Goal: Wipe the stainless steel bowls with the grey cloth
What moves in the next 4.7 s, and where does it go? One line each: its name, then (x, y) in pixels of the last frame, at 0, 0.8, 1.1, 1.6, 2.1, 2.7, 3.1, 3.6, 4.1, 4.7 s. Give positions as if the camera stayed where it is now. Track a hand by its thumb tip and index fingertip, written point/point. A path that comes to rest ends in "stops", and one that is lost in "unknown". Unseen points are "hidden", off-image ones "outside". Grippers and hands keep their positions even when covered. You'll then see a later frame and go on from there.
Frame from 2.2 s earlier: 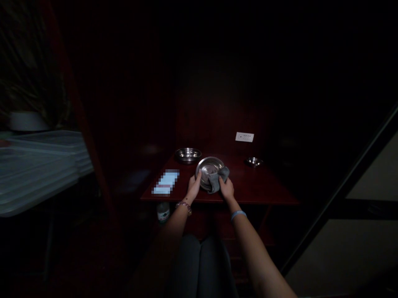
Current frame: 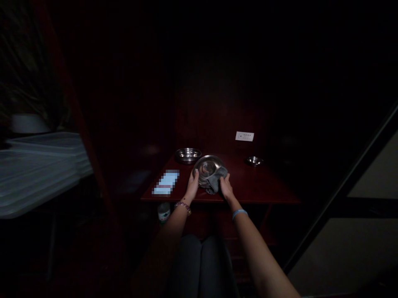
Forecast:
left hand: (197, 170)/(199, 167) (198, 171)/(197, 167) (200, 171)/(200, 167) (203, 172)/(203, 167) (211, 178)/(204, 167) (205, 174)/(202, 168) (206, 174)/(206, 169) (213, 181)/(205, 167) (208, 180)/(203, 168) (207, 177)/(204, 169)

